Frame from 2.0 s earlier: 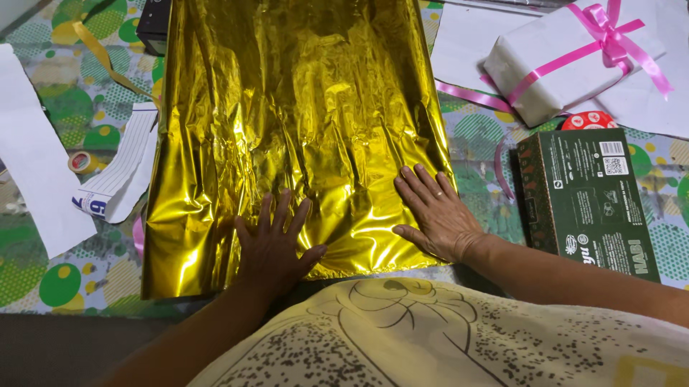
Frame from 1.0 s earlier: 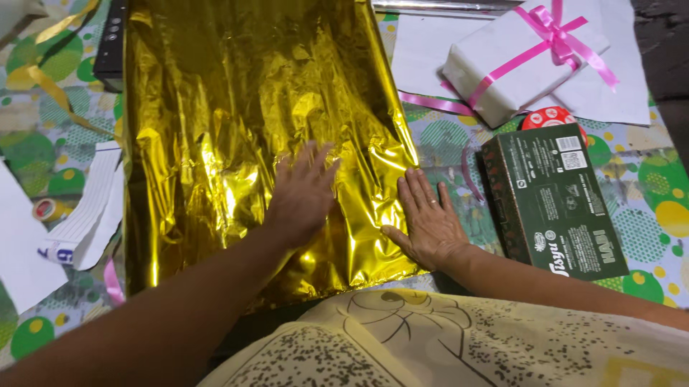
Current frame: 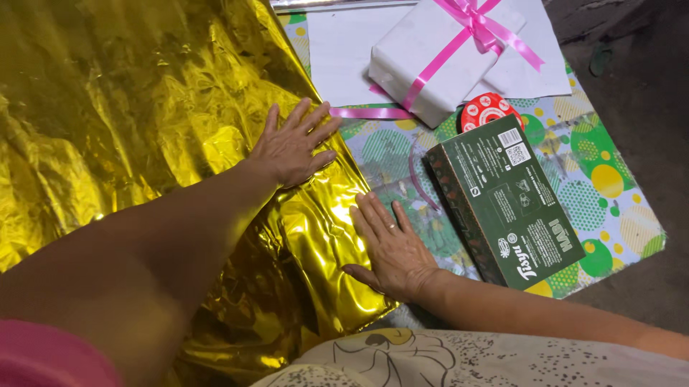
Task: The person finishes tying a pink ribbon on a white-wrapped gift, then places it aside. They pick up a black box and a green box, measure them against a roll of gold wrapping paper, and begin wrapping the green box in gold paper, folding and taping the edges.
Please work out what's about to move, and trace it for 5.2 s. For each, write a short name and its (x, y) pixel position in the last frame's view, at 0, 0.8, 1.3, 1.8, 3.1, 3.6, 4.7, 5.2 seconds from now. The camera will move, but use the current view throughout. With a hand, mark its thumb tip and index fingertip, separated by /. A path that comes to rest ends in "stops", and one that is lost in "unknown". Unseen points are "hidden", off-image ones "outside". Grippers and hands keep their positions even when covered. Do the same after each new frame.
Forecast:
dark green tissue box: (504, 204) (504, 196) (367, 158) (328, 219) (344, 238) (335, 234) (329, 231) (329, 231)
gold foil wrapping paper: (145, 177) (212, 193) (212, 193) (174, 228) (175, 234) (174, 238) (177, 231) (180, 220)
left hand: (335, 155)/(337, 117) (474, 222)/(451, 193) (348, 205)/(332, 175) (320, 262)/(302, 259) (328, 280)/(325, 280) (321, 275)/(314, 278) (318, 274)/(309, 272) (319, 276)/(306, 270)
right hand: (345, 268)/(356, 207) (531, 199)/(525, 214) (452, 185)/(445, 208) (400, 259)/(407, 251) (415, 279)/(417, 277) (409, 285)/(417, 282) (406, 286)/(417, 280) (394, 255)/(401, 249)

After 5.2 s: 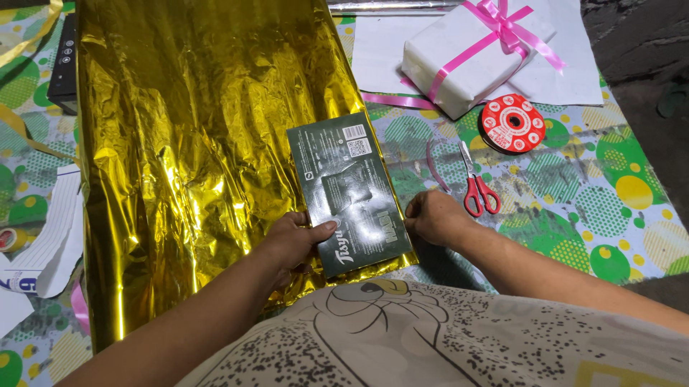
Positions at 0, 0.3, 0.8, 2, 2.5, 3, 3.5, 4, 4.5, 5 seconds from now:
dark green tissue box: (348, 195) (338, 193) (337, 197) (334, 195) (327, 185) stops
left hand: (335, 225)/(323, 224) (327, 223)/(321, 226) (322, 228)/(311, 227) (319, 221)/(289, 201) (356, 264)/(364, 190) (353, 255)/(355, 194) (352, 254)/(355, 195) (353, 256)/(354, 196) (335, 223)/(324, 174) (332, 220)/(317, 171)
right hand: (405, 226)/(413, 222) (404, 226)/(411, 224) (401, 228)/(409, 227) (399, 229)/(409, 227) (401, 239)/(410, 225) (400, 238)/(409, 226) (408, 223)/(418, 210) (362, 224)/(350, 173) (365, 228)/(351, 176) (366, 228)/(353, 177)

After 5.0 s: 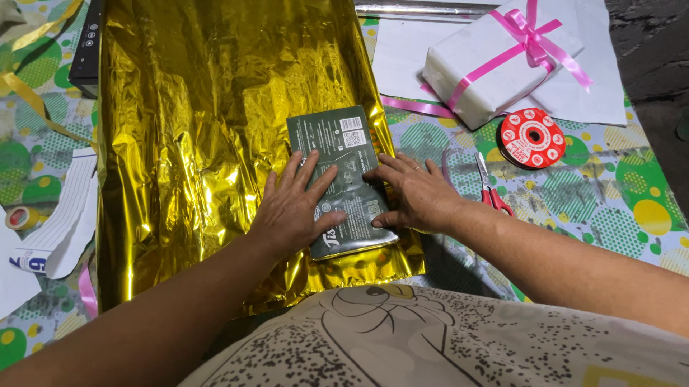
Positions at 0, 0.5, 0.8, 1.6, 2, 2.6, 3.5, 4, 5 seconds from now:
dark green tissue box: (341, 183) (342, 183) (342, 182) (342, 182) (341, 181) (309, 190) (310, 191) (307, 184) (313, 184)
left hand: (344, 218)/(331, 168) (239, 218)/(218, 183) (238, 217)/(213, 181) (360, 224)/(348, 172) (390, 216)/(385, 169) (352, 227)/(352, 179) (353, 230)/(351, 179) (352, 221)/(351, 171) (348, 210)/(345, 167)
right hand: (378, 229)/(367, 177) (378, 229)/(367, 178) (379, 228)/(368, 177) (378, 225)/(373, 165) (403, 226)/(394, 195) (400, 240)/(385, 189) (387, 253)/(382, 190) (385, 262)/(370, 199) (366, 94)/(383, 107)

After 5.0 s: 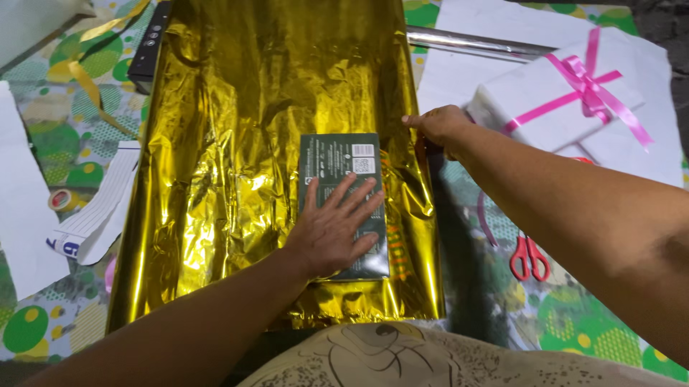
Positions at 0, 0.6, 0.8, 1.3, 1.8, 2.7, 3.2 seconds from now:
gold foil wrapping paper: (282, 156) (285, 154) (285, 153) (287, 156) (298, 156) (297, 156) (290, 161)
left hand: (375, 238)/(378, 193) (379, 238)/(380, 192) (378, 237)/(380, 191) (341, 215)/(289, 168) (350, 219)/(326, 208) (367, 232)/(353, 176) (365, 245)/(361, 198)
right hand: (406, 121)/(421, 134) (406, 99)/(409, 108) (406, 109)/(421, 115) (407, 112)/(416, 116) (414, 113)/(422, 118) (412, 117)/(421, 123) (443, 121)/(450, 111)

